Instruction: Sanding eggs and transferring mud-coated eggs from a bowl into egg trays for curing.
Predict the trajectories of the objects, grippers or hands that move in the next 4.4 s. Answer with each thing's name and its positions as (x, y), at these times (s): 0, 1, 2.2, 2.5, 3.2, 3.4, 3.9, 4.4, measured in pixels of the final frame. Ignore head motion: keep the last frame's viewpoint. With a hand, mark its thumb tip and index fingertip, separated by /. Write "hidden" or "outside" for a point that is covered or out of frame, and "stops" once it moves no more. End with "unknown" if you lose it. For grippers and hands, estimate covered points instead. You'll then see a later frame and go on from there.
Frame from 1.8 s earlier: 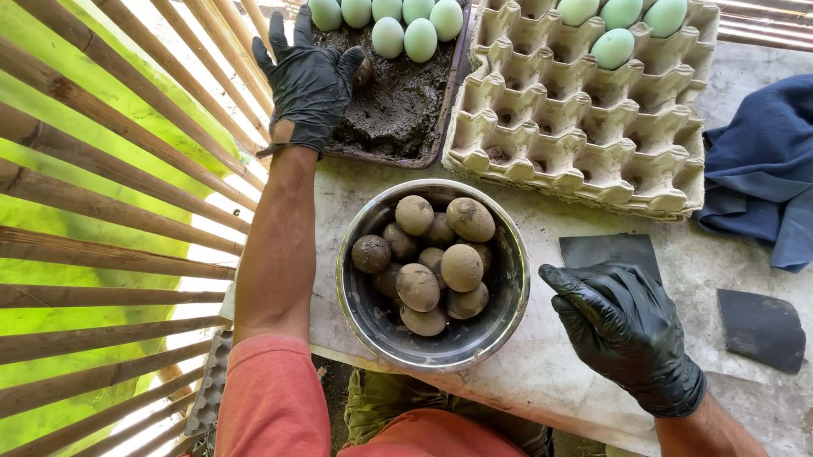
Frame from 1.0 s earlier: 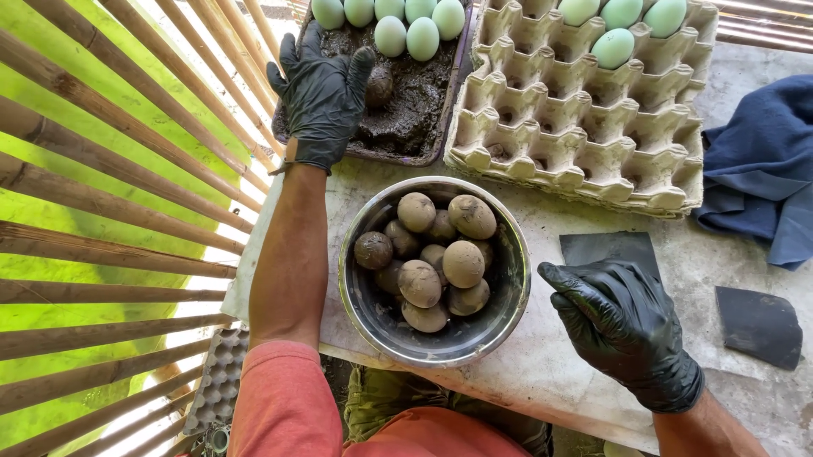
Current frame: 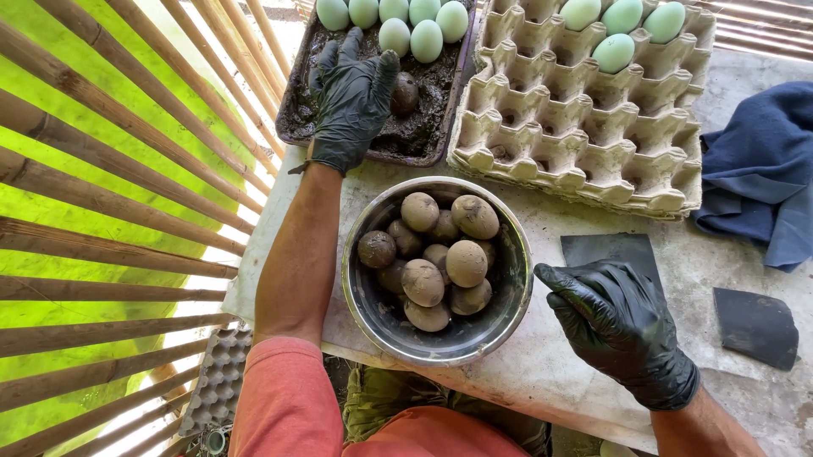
dark mud-coated egg: (403, 94) (419, 91) hidden hidden hidden (364, 79) (373, 87) (384, 96)
left hand: (390, 61)/(395, 66) (433, 96)/(401, 37) (386, 81)/(359, 20) (374, 73)/(340, 6) (368, 56)/(331, 73) (375, 44)/(360, 34) (380, 43)/(372, 41) (395, 77)/(359, 90)

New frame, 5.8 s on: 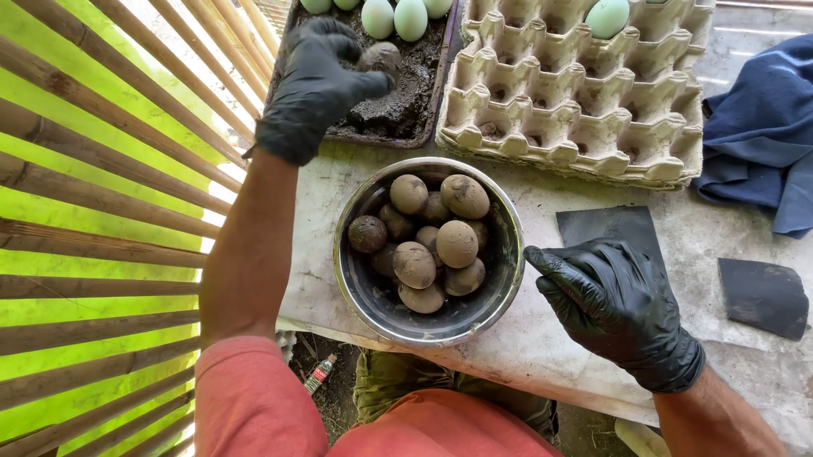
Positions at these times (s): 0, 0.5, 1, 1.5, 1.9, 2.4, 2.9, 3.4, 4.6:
dark mud-coated egg: (379, 61) (372, 182) (401, 228) (400, 230) (398, 231) (408, 231) (402, 229) (407, 234) (407, 234)
left hand: (395, 81)/(363, 80) (392, 208)/(380, 161) (407, 251)/(412, 195) (403, 251)/(409, 197) (394, 258)/(402, 199) (414, 248)/(412, 186) (397, 246)/(390, 199) (366, 216)/(363, 169) (420, 262)/(448, 235)

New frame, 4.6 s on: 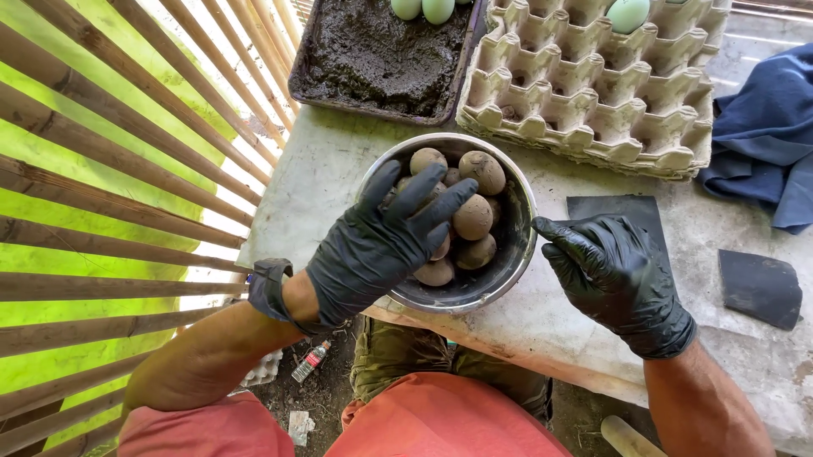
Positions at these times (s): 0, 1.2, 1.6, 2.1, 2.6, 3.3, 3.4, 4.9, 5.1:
pale green duck egg: (405, 5) (405, 5) (405, 5) (405, 5) (405, 3) (395, 18) (392, 23) (394, 55) (400, 62)
left hand: (439, 228)/(469, 200) (442, 229)/(468, 198) (430, 246)/(442, 215) (359, 50)/outside outside (392, 10)/(407, 1) (379, 20)/(399, 6) (367, 66)/(398, 20) (405, 87)/(408, 23)

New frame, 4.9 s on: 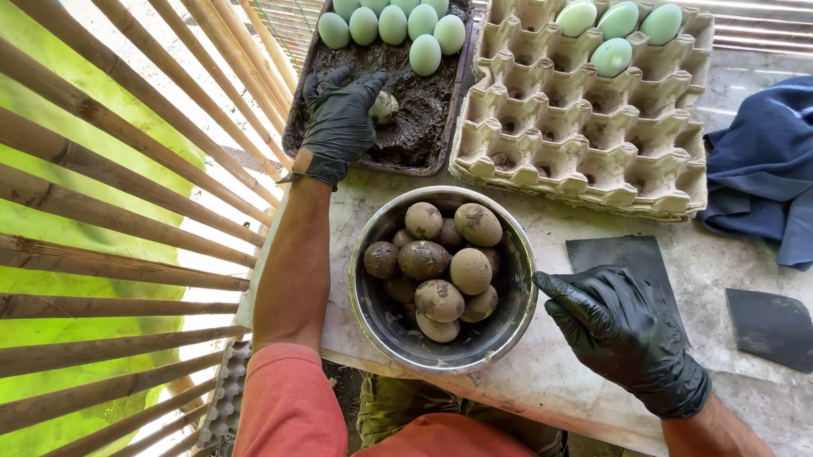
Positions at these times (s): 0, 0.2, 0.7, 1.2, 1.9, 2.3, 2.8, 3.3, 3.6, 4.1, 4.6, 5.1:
pale green duck egg: (384, 107) (390, 113) (391, 115) (407, 117) (384, 118) (384, 119) (384, 106) (385, 99) (372, 85) (356, 78) (339, 80) (352, 81)
left hand: (358, 118)/(386, 74) (396, 134)/(395, 76) (368, 140)/(382, 84) (386, 123)/(415, 76) (367, 128)/(399, 76) (379, 126)/(396, 89) (389, 107)/(381, 53) (406, 134)/(392, 44) (375, 86)/(363, 25) (357, 74)/(330, 24) (319, 57)/(318, 56) (345, 63)/(339, 53)

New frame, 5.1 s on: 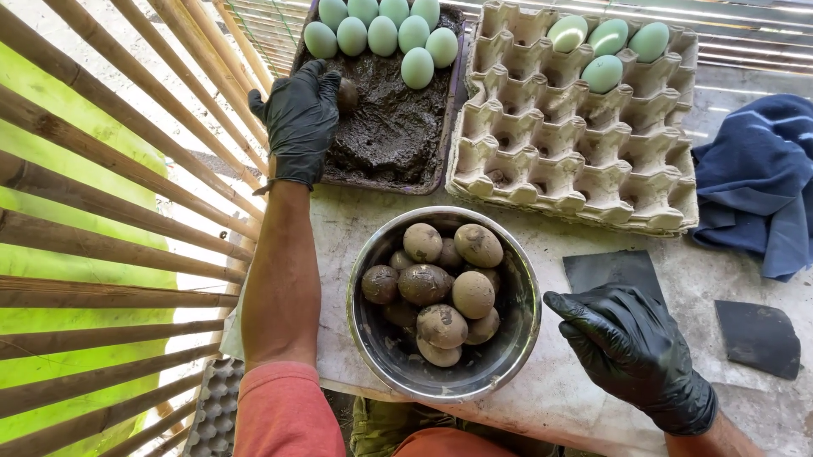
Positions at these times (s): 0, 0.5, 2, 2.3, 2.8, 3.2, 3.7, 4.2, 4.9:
pale green duck egg: (344, 95) (354, 101) (404, 128) (406, 130) (412, 142) (413, 147) (414, 147) (405, 144) (392, 140)
left hand: (335, 75)/(328, 64) (351, 75)/(342, 63) (407, 96)/(397, 88) (410, 102)/(410, 105) (414, 99)/(401, 108) (415, 124)/(409, 91) (425, 127)/(424, 102) (428, 132)/(426, 123) (389, 153)/(403, 76)

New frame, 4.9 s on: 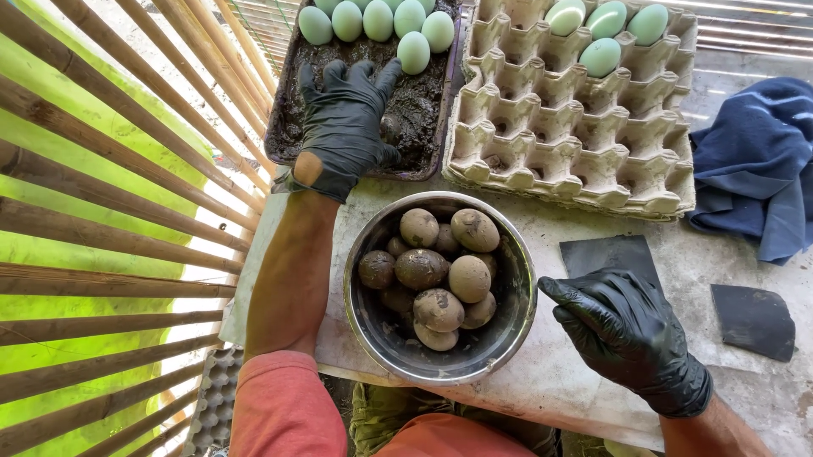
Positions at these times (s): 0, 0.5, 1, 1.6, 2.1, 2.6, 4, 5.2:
pale green duck egg: (389, 127) (374, 105) (354, 91) (350, 87) (364, 97) (373, 111) (379, 121) (364, 96)
left hand: (385, 141)/(399, 61) (393, 123)/(364, 29) (371, 102)/(332, 25) (352, 69)/(336, 42) (366, 66)/(357, 59) (365, 61)/(358, 88) (391, 91)/(391, 70) (380, 108)/(342, 26)

